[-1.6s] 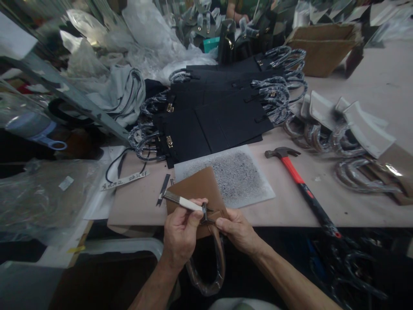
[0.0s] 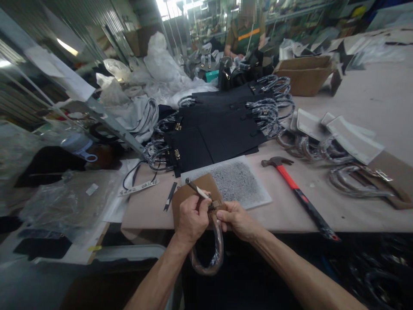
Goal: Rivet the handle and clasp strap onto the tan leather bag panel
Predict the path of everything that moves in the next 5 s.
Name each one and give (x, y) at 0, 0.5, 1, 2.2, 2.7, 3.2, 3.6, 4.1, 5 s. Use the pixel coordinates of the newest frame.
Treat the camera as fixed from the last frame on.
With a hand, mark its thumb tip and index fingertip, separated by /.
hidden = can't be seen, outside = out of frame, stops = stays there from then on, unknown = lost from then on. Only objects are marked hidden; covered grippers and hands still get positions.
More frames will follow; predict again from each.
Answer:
red and black claw hammer: (294, 189) (294, 189) (294, 189) hidden (262, 203) (290, 182) (291, 189) stops
metal rivet punch with white wrap: (197, 189) (204, 192) (209, 197) (214, 196) (213, 199) (215, 195) (216, 195) (166, 179) hidden
left hand: (206, 199)/(209, 194) (210, 200)/(212, 197) (213, 203)/(215, 202) (213, 205)/(217, 204) (213, 204)/(216, 204) (213, 204)/(216, 202) (215, 205)/(219, 200) (168, 188)/(170, 193) (186, 219)/(192, 220)
right hand: (216, 215)/(220, 222) (218, 221)/(217, 222) (278, 201)/(277, 194) unknown

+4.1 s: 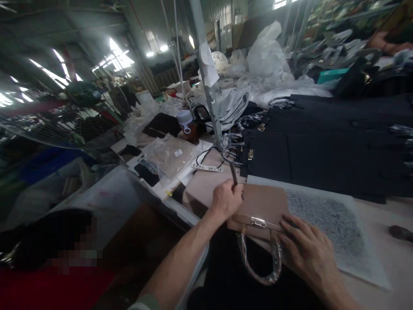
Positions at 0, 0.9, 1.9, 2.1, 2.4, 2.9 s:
tan leather bag panel with handle: (259, 212) (261, 212) (277, 219) (277, 219) (275, 216) (275, 215)
metal rivet punch with white wrap: (234, 175) hidden (240, 197) stops
left hand: (237, 185)/(235, 190) (242, 224)/(247, 228) (243, 228)/(262, 228) (242, 227)/(260, 226) (246, 226)/(263, 225) (246, 222)/(260, 220)
right hand: (282, 233)/(279, 223) (292, 230)/(288, 235) (312, 247)/(294, 238) (304, 250)/(292, 236) (289, 245)/(290, 228) (287, 241)/(288, 224)

